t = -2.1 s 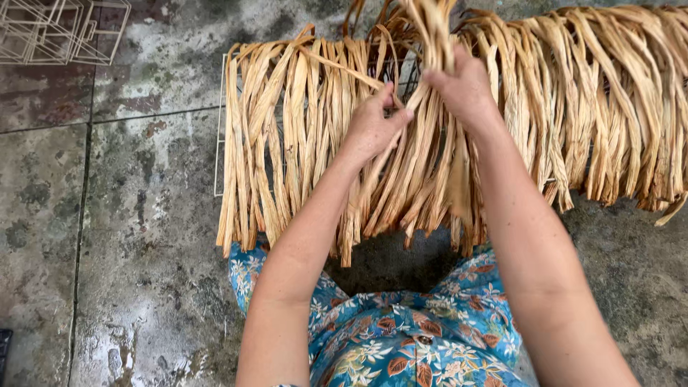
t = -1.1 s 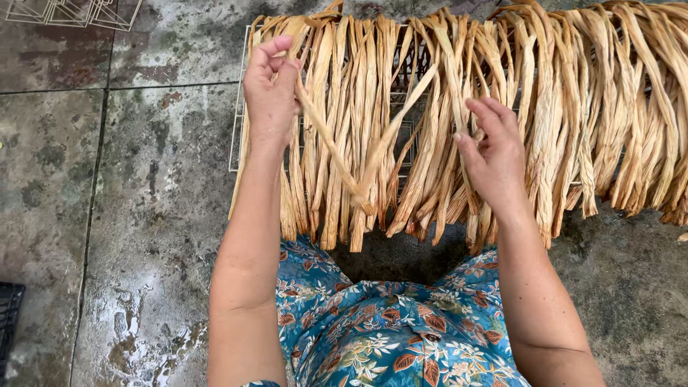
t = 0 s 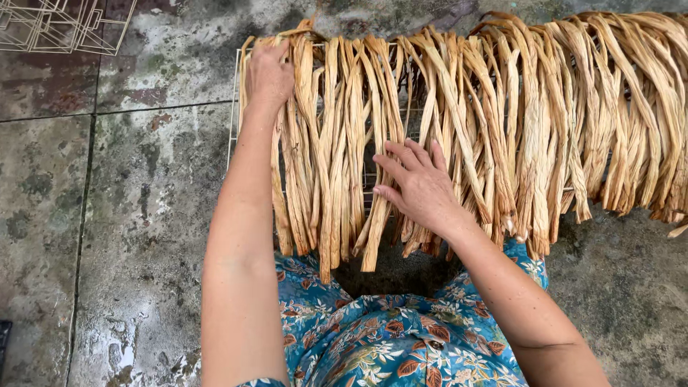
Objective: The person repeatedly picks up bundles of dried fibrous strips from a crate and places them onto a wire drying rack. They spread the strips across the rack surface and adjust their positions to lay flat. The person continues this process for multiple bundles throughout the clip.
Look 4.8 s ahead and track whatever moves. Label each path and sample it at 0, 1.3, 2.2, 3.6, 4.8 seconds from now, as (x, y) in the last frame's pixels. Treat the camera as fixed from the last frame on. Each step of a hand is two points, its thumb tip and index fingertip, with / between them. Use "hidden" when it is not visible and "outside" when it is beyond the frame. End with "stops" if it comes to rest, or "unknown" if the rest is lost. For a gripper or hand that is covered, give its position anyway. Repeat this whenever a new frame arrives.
bundle of dried fibrous strips: (446, 140) (452, 146) (453, 140) (430, 140) (430, 140)
left hand: (293, 53)/(285, 22) (418, 220)/(423, 162) (433, 192)/(441, 150) (357, 197)/(349, 171) (313, 185)/(296, 153)
right hand: (378, 190)/(380, 157) (461, 217)/(476, 185) (473, 192)/(488, 163) (525, 207)/(529, 193) (403, 248)/(396, 210)

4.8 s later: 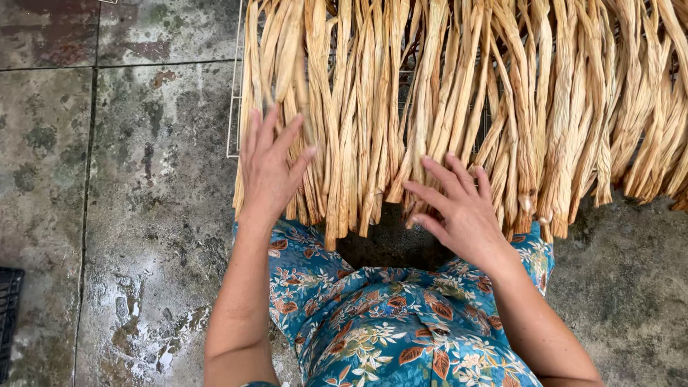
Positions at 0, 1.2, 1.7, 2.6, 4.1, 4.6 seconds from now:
left hand: (320, 152)/(304, 117) (376, 229)/(375, 177) (365, 199)/(373, 176) (335, 192)/(333, 147) (116, 129)/(14, 61) outside
right hand: (409, 224)/(404, 184) (443, 197)/(457, 162) (508, 199)/(536, 170) (415, 186)/(419, 147) (337, 117)/(312, 43) outside

